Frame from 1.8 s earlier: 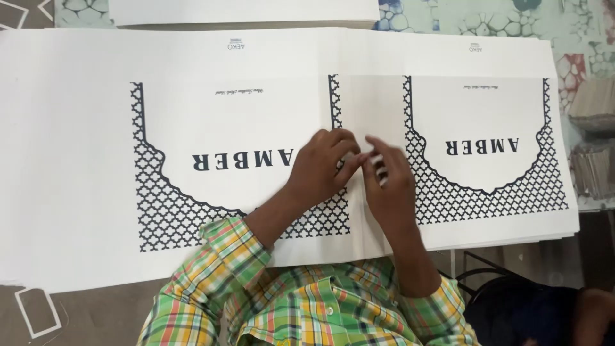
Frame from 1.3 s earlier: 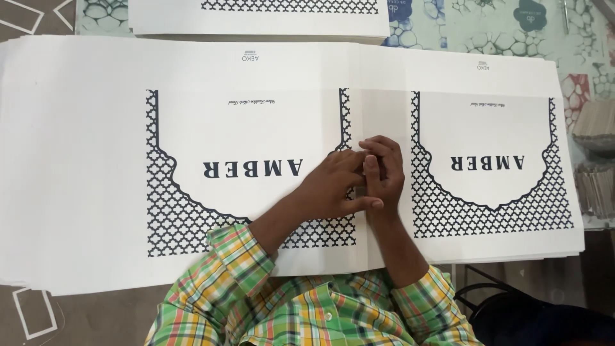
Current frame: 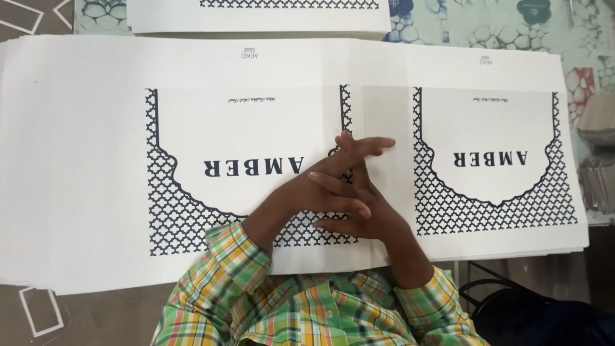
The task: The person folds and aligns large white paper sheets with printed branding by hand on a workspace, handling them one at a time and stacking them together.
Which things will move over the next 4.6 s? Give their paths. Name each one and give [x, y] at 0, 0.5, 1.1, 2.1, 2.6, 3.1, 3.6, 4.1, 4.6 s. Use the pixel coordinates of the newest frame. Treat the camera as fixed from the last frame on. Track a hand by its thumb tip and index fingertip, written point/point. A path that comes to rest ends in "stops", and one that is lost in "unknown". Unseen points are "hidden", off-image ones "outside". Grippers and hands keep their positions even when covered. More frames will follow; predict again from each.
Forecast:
white AMBER printed paper sheet: hidden hidden hidden hidden hidden hidden [486, 133] [448, 149] [440, 147]
left hand: [368, 216]/[386, 147] [367, 193]/[382, 175] [332, 137]/[318, 155] [339, 151]/[314, 163] [327, 148]/[308, 156] [334, 135]/[327, 140] [334, 141]/[330, 112] [324, 102]/[322, 72] [334, 110]/[333, 81]
right hand: [311, 224]/[312, 178] [323, 215]/[324, 186] [397, 187]/[379, 178] unknown

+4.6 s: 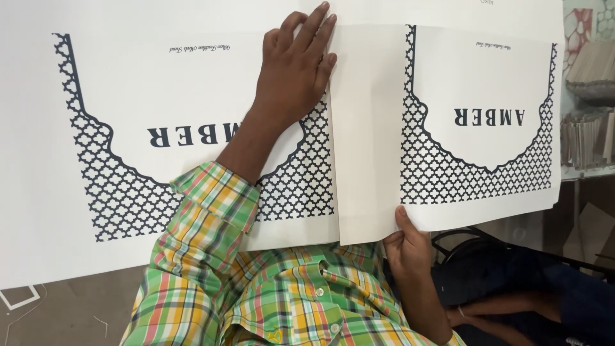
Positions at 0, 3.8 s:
left hand: [331, 58]/[330, 18] [339, 119]/[324, 65]
right hand: [403, 211]/[400, 201] [339, 242]/[346, 216]

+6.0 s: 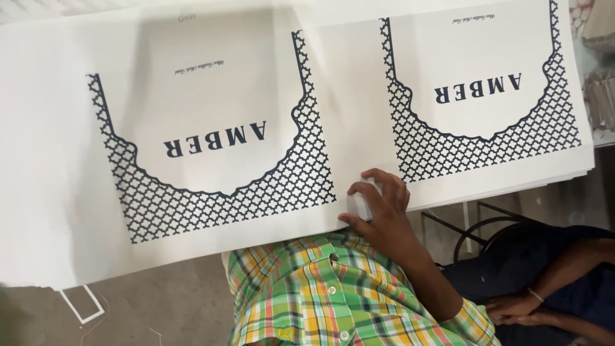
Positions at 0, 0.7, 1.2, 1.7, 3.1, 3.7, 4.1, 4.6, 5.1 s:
white AMBER printed paper sheet: hidden [200, 135] [198, 132] [195, 132] [187, 130] [172, 135] stops
left hand: [30, 115]/[37, 95] [192, 265]/[185, 246] [211, 220]/[200, 210] [305, 109]/[310, 100] [310, 110]/[301, 110] [307, 110]/[298, 111] [306, 111]/[300, 111] [308, 118]/[297, 120] [301, 125]/[303, 102]
right hand: [342, 218]/[352, 194] [338, 160]/[349, 129] [331, 153]/[337, 124] [333, 154]/[346, 124] [349, 141]/[348, 147] [341, 144]/[339, 147] [339, 144]/[339, 147] [340, 144]/[340, 146] [285, 184]/[289, 154]

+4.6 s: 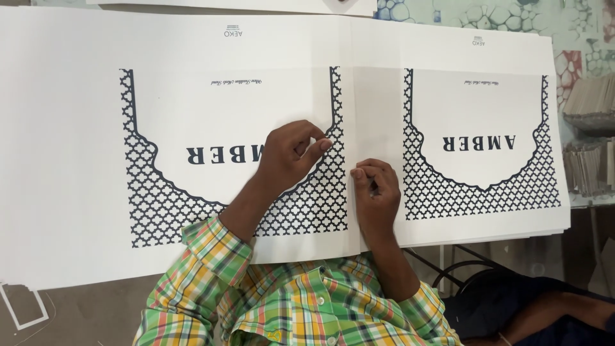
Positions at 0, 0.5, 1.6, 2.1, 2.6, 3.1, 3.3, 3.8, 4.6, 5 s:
left hand: [332, 143]/[321, 144] [329, 147]/[334, 127] [348, 178]/[347, 121] [367, 228]/[353, 208] [367, 192]/[370, 140] [366, 205]/[359, 126] [367, 212]/[363, 128] [369, 201]/[365, 131] [368, 193]/[365, 138] [368, 193]/[364, 137]
right hand: [355, 171]/[353, 173] [299, 201]/[307, 174] [303, 204]/[310, 172] [374, 173]/[377, 151] [337, 173]/[359, 146] [316, 189]/[326, 164] [319, 182]/[324, 165] [321, 180]/[327, 159] [324, 180]/[328, 153] [322, 179]/[326, 154]

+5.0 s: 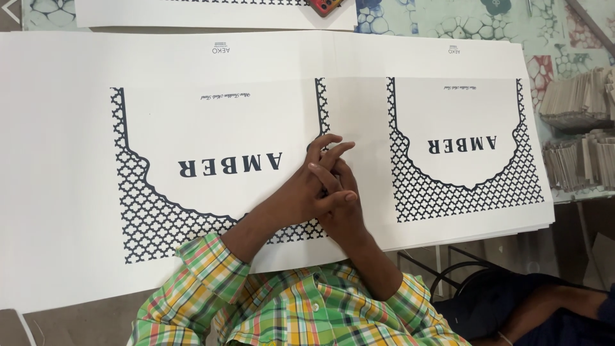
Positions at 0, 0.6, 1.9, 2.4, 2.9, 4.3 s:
left hand: [355, 198]/[349, 144] [320, 189]/[350, 151] [303, 124]/[305, 132] [308, 132]/[311, 139] [306, 135]/[306, 130] [318, 99]/[318, 69]
right hand: [311, 188]/[313, 163] [303, 221]/[307, 171] unknown

